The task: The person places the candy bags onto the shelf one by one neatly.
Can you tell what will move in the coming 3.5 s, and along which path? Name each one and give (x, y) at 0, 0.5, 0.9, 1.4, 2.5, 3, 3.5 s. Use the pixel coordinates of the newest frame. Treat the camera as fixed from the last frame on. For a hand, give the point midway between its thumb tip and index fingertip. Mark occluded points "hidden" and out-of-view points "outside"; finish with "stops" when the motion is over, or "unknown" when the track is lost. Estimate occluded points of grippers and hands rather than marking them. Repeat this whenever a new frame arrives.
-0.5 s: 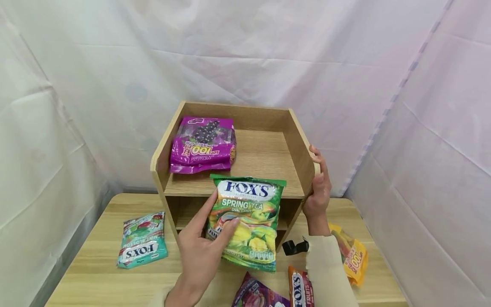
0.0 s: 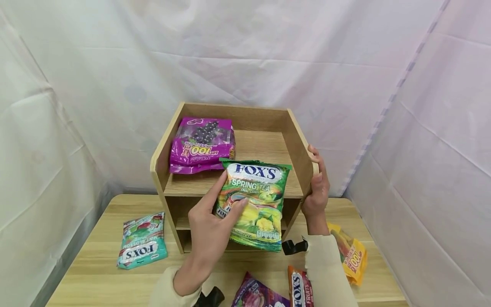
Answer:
green Fox's Spring Tea candy bag: (252, 204) (253, 193) (256, 188) (259, 183) (264, 181) stops
left hand: (235, 187) (238, 176) (246, 167) (253, 159) (277, 162) (277, 164) (287, 188)

